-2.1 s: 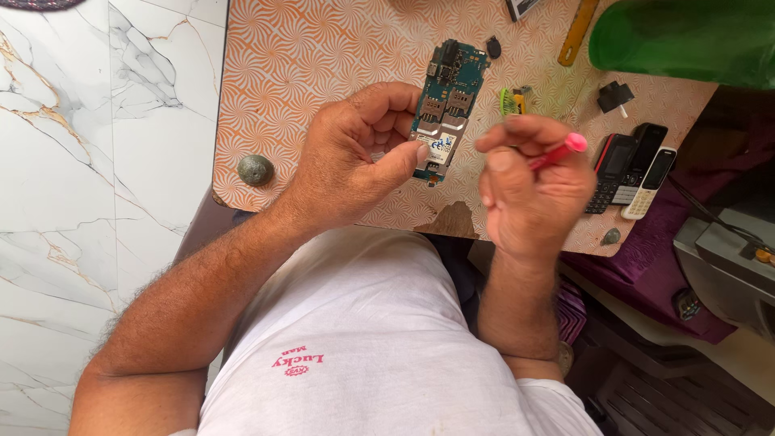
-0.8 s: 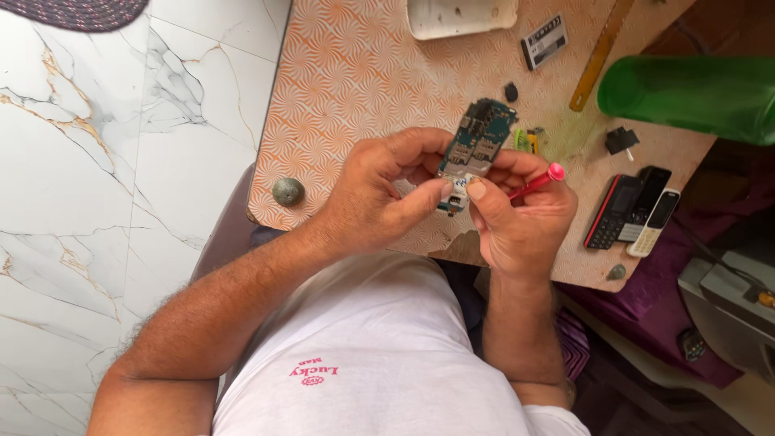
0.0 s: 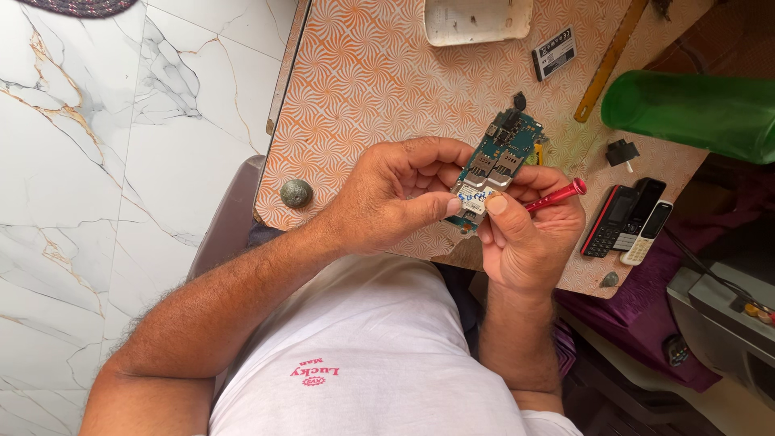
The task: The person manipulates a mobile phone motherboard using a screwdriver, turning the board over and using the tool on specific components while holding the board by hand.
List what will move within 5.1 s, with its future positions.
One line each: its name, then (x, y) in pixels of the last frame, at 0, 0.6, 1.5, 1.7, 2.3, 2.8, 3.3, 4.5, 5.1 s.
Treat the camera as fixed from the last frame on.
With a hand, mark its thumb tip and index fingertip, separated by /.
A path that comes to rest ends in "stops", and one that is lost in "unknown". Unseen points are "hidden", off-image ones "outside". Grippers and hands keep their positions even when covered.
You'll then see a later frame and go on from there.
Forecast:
green phone motherboard: (494, 168) (493, 170) (467, 158) (469, 153) (463, 156) (464, 148) (469, 144) (476, 158) (475, 155)
red precision screwdriver: (549, 199) (544, 201) (615, 240) (561, 249) (530, 277) (526, 270) (533, 267) (523, 184) (520, 183)
left hand: (454, 204)/(479, 159) (454, 206)/(478, 165) (436, 188)/(455, 158) (445, 181)/(457, 153) (447, 178)/(460, 146) (447, 177)/(460, 143) (451, 175)/(464, 138) (460, 202)/(472, 185) (462, 201)/(470, 184)
right hand: (500, 198)/(516, 177) (496, 199)/(511, 179) (635, 256)/(604, 224) (562, 250)/(578, 237) (525, 277)/(568, 293) (521, 268)/(565, 286) (530, 266)/(571, 285) (555, 176)/(580, 174) (552, 175)/(576, 172)

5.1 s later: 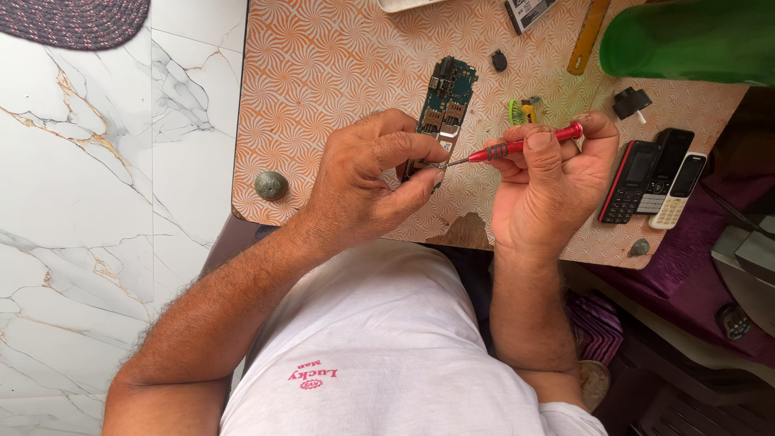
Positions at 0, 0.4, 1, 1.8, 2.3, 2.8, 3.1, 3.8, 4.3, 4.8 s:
green phone motherboard: (442, 121) (443, 121) (441, 120) (438, 120) (433, 112) (429, 105) (418, 105) stops
red precision screwdriver: (511, 148) (513, 149) (529, 191) (523, 180) (546, 200) (527, 233) (537, 232) (515, 228) (507, 219) (499, 210)
left hand: (436, 176)/(440, 155) (438, 175)/(439, 159) (437, 175)/(436, 160) (436, 170)/(436, 159) (427, 162)/(426, 152) (419, 163)/(409, 145) (418, 159)/(410, 155) (417, 159)/(414, 154) stops
right hand: (545, 132)/(577, 124) (546, 133)/(576, 126) (552, 190)/(616, 198) (544, 178)/(616, 186) (566, 198)/(638, 219) (525, 241)/(617, 257) (543, 241)/(632, 259) (511, 239)/(599, 254) (501, 229)/(583, 245) (495, 216)/(574, 234)

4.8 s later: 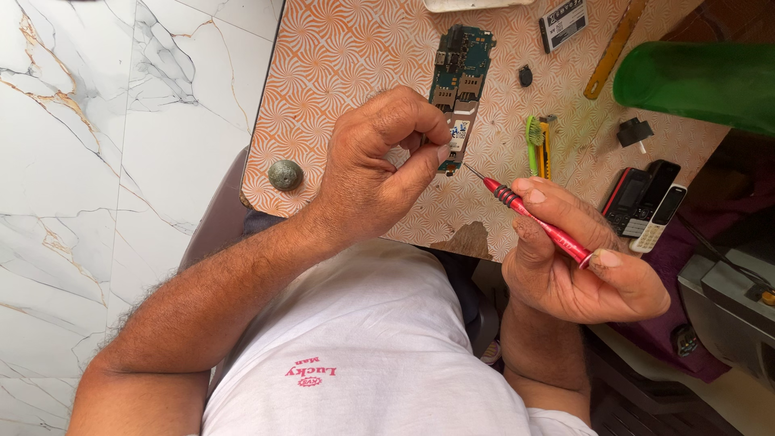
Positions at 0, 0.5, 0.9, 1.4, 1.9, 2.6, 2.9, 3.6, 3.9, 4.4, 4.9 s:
red precision screwdriver: (530, 214) (530, 214) (527, 211) (517, 204) (514, 201) (515, 199) (516, 197) (515, 197) (517, 191) stops
right hand: (526, 220)/(606, 244) (526, 220)/(605, 242) (523, 214)/(610, 231) (513, 216)/(565, 215) (509, 213)/(565, 207) (508, 204)/(572, 196) (510, 202)/(590, 193) (510, 199)/(594, 190) (517, 194)/(591, 189) (511, 196)/(576, 184) (521, 196)/(590, 190)

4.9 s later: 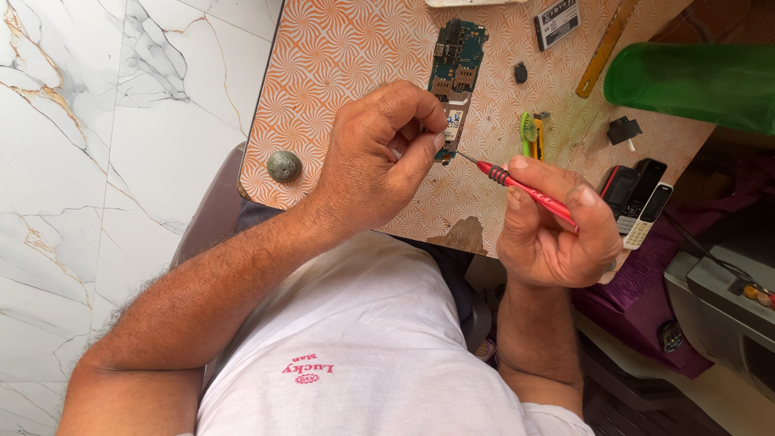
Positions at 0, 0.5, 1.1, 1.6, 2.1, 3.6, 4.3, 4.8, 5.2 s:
green phone motherboard: (453, 90) (455, 90) (455, 88) (454, 90) (453, 90) (459, 93) (470, 109) (455, 108) (459, 107)
red precision screwdriver: (518, 188) (521, 186) (520, 186) (516, 190) (519, 190) (503, 169) (511, 191) (502, 201) (508, 199)
left hand: (434, 137)/(436, 132) (437, 136)/(437, 129) (437, 134)/(438, 127) (439, 135)/(439, 128) (436, 136)/(436, 128) (443, 135)/(449, 117) (442, 144)/(447, 126) (437, 145)/(451, 106) (441, 144)/(451, 111)
right hand: (519, 193)/(587, 187) (517, 193)/(590, 182) (515, 193)/(586, 184) (510, 193)/(580, 194) (502, 193)/(579, 184) (506, 172)/(551, 154) (520, 194)/(553, 186) (513, 212)/(555, 208) (512, 201)/(553, 190)

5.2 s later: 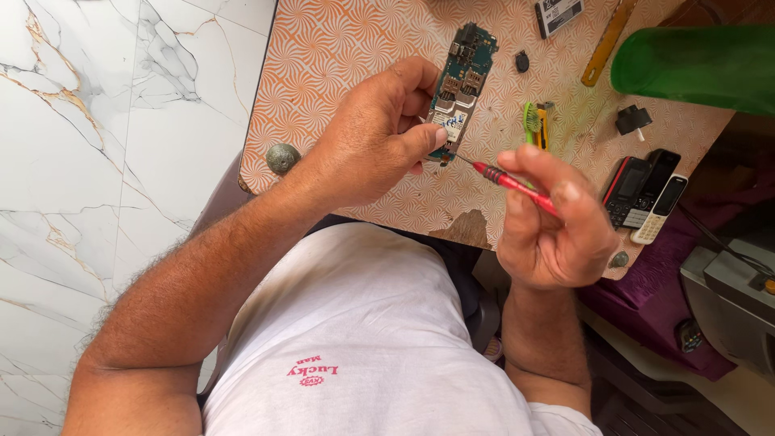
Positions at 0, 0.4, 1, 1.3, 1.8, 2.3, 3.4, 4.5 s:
green phone motherboard: (459, 93) (465, 88) (467, 80) (467, 81) (463, 70) (462, 71) (463, 77) (459, 80)
red precision screwdriver: (507, 183) (501, 159) (491, 156) (492, 153) stops
left hand: (441, 132)/(452, 98) (439, 126)/(440, 100) (428, 115)/(447, 94) (439, 125)/(441, 115) (430, 121)/(441, 105) (432, 120)/(438, 107) (430, 122)/(437, 109) (431, 120)/(426, 116)
right hand: (513, 186)/(553, 171) (505, 165)/(544, 151) (501, 162)/(533, 156) (496, 166)/(537, 154) (491, 164)/(536, 147) (496, 165)/(538, 145) (497, 172)/(530, 152) (489, 169)/(533, 150)

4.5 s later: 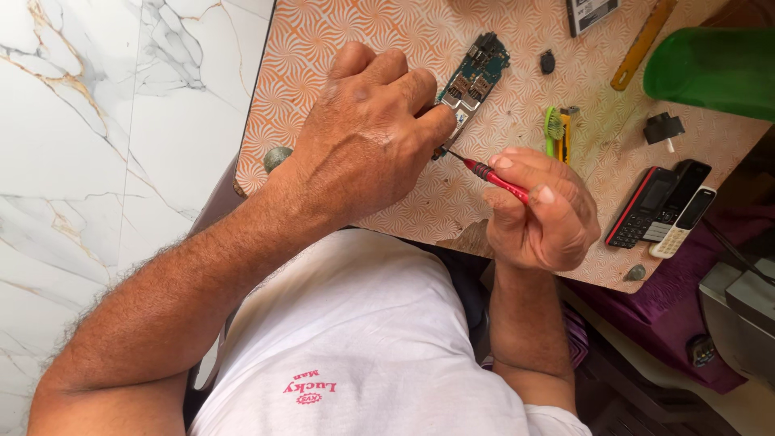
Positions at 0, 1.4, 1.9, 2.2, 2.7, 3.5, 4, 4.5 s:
green phone motherboard: (466, 93) (456, 67) (467, 69) (473, 67) (463, 56) stops
red precision screwdriver: (492, 177) (493, 156) (575, 132) (572, 127) (597, 142) (580, 151) (578, 151) (564, 154)
left hand: (434, 135)/(428, 130) (422, 130)/(425, 118) (424, 127)/(426, 110) (420, 128)/(427, 114) (468, 143)/(461, 117) (470, 145)/(468, 140) (466, 142)/(462, 143) (458, 137)/(458, 140)
right hand: (493, 198)/(543, 184) (503, 170)/(541, 149) (581, 134)/(648, 121) (577, 128)/(640, 115) (619, 140)/(704, 122) (604, 150)/(690, 129) (597, 151)/(692, 126) (577, 157)/(669, 137)

